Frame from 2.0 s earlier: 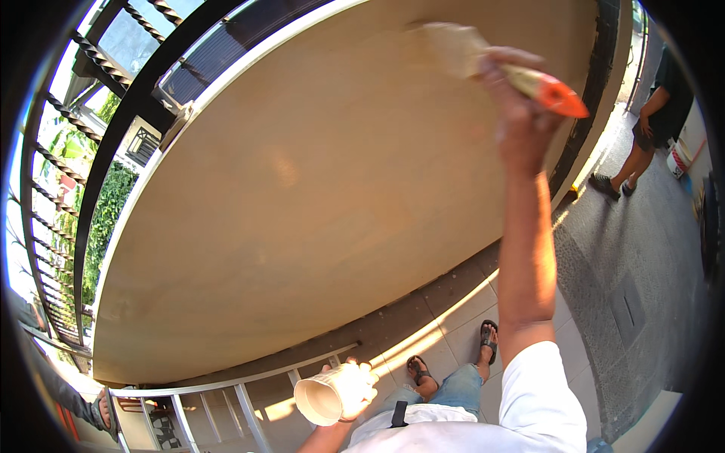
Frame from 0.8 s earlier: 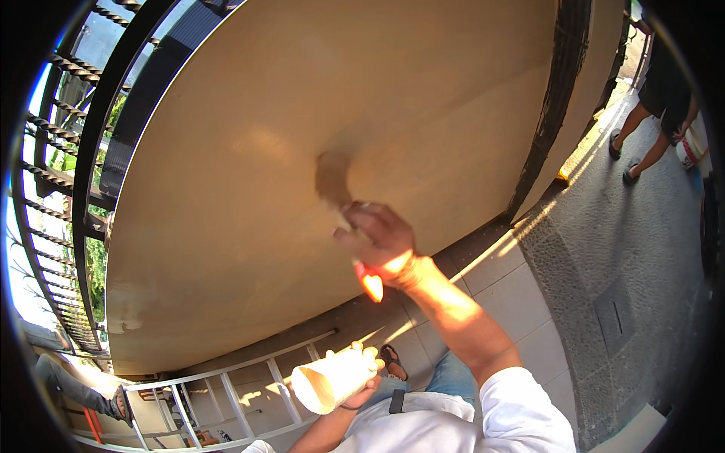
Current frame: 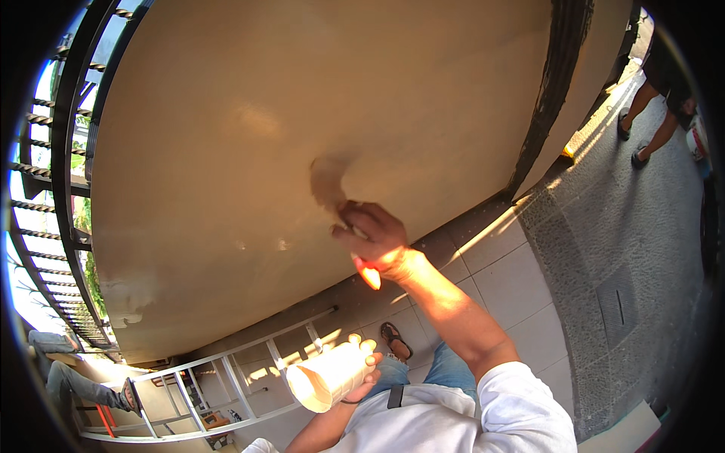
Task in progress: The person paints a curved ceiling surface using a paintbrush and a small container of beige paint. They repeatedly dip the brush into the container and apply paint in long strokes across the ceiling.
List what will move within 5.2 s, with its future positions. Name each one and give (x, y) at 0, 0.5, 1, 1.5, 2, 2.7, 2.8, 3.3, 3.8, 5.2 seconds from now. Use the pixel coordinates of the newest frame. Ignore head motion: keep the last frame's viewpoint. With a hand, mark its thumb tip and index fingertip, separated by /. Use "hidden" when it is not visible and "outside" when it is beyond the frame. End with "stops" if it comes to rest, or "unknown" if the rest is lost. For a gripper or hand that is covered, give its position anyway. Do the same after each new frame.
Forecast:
paintbrush with orange-tipped handle: (347, 223) (544, 114) (349, 189) (250, 272) (423, 164) (510, 136) (532, 128) (371, 221) (486, 109) (473, 168)
small plastic paint cup: (328, 377) (328, 382) (314, 386) (311, 390) (311, 402) (309, 402) (309, 400) (336, 390) (390, 365) (391, 368)
left hand: (324, 347)/(352, 341) (323, 353)/(348, 347) (308, 361)/(331, 353) (307, 369)/(326, 361) (306, 381)/(324, 374) (306, 381)/(325, 373) (307, 381)/(325, 372) (334, 362)/(356, 352) (380, 333)/(410, 321) (385, 333)/(417, 321)
right hand: (353, 235)/(342, 223) (527, 111)/(532, 106) (348, 203)/(340, 195) (268, 267)/(249, 269) (413, 166)/(407, 163) (500, 132)/(504, 124) (512, 120)/(519, 114) (373, 222)/(369, 217) (484, 119)/(488, 108) (470, 175)/(473, 164)

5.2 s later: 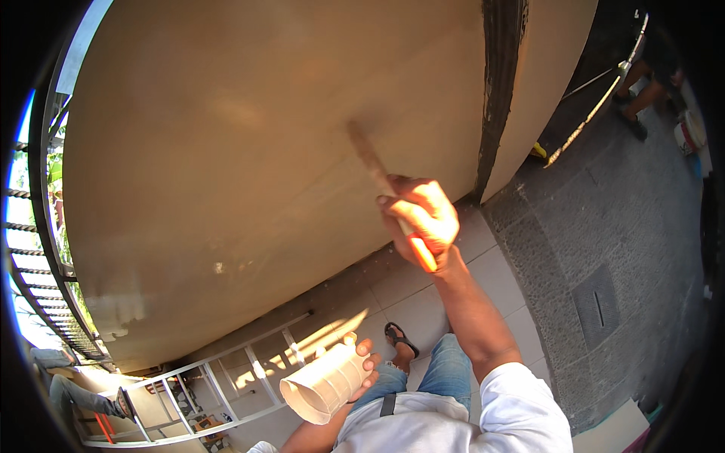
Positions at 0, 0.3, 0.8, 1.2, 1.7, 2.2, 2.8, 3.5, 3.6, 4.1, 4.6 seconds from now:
paintbrush with orange-tipped handle: (392, 198) (433, 118) (467, 96) (389, 152) (459, 131) (485, 99) (501, 111) (504, 99) (503, 101) (495, 135) (482, 127)
small plastic paint cup: (323, 384) (327, 392) (326, 390) (329, 384) (340, 380) stops
left hand: (319, 351)/(347, 342) (324, 359)/(349, 350) (325, 358)/(348, 348) (329, 352)/(353, 342) (334, 347)/(366, 336) (345, 344)/(372, 334) (337, 347)/(368, 338) (341, 348)/(368, 339) (341, 348)/(368, 340) (337, 345)/(368, 336) (335, 346)/(366, 337)
right hand: (391, 205)/(388, 196) (420, 133)/(423, 116) (452, 102)/(457, 94) (394, 170)/(392, 143) (447, 154)/(456, 127) (470, 118)/(477, 98) (484, 107)/(498, 101) (506, 96)/(514, 98) (505, 99)/(513, 101) (495, 130)/(501, 134) (477, 122)/(480, 117)

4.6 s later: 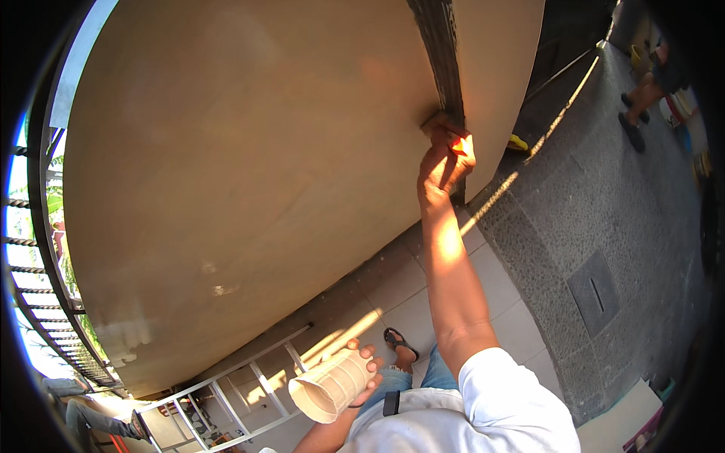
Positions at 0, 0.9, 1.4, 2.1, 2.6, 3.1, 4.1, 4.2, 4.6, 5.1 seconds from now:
paintbrush with orange-tipped handle: (446, 134) (406, 63) (465, 163) outside (445, 42) (438, 40) (418, 126) (344, 170) (375, 122) (327, 136)
small plastic paint cup: (328, 385) (327, 386) (330, 384) (319, 378) (321, 371) (329, 371) (331, 384) (332, 385) (331, 383) (327, 377)
left hand: (322, 356)/(349, 346) (324, 351)/(353, 345) (325, 354)/(354, 346) (313, 347)/(339, 338) (314, 338)/(341, 332) (319, 343)/(344, 334) (329, 357)/(348, 346) (332, 358)/(348, 347) (325, 357)/(349, 346) (321, 350)/(345, 341)
right hand: (441, 129)/(443, 124) (390, 54)/(393, 50) (465, 154)/(470, 154) outside (435, 38)/(438, 43) (455, 43)/(464, 38) (402, 134)/(399, 124) (339, 190)/(332, 178) (367, 130)/(363, 119) (317, 164)/(302, 139)

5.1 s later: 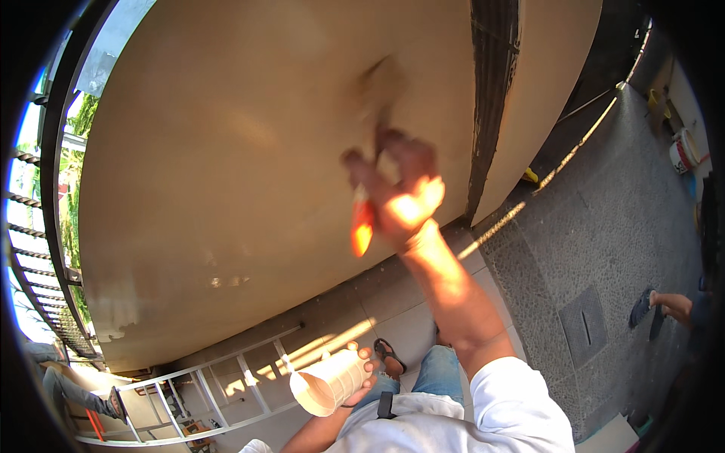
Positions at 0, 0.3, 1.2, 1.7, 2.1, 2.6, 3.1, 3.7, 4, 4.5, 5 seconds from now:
paintbrush with orange-tipped handle: (374, 153) (417, 146) (449, 200) (460, 192) (449, 202) (369, 225) (465, 193) (330, 274) (465, 185) (300, 267) (263, 273)
small plastic paint cup: (328, 382) (326, 381) (337, 378) (349, 364) (335, 368) (318, 378) (319, 380) (313, 381) (315, 381) (307, 387) (298, 396)
left hand: (324, 355)/(350, 348) (320, 354)/(346, 347) (342, 350)/(359, 344) (345, 336)/(369, 334) (334, 342)/(356, 341) (315, 358)/(337, 353) (319, 359)/(338, 354) (312, 360)/(331, 354) (312, 358)/(330, 354) (303, 365)/(320, 361) (289, 375)/(307, 372)
right hand: (359, 178)/(351, 153) (393, 158)/(385, 147) (436, 207)/(440, 207) (444, 198)/(449, 191) (437, 202)/(438, 203) (364, 235)/(363, 228) (457, 190)/(458, 191) (327, 287)/(323, 285) (447, 185)/(449, 183) (303, 275)/(296, 274) (261, 281)/(249, 284)

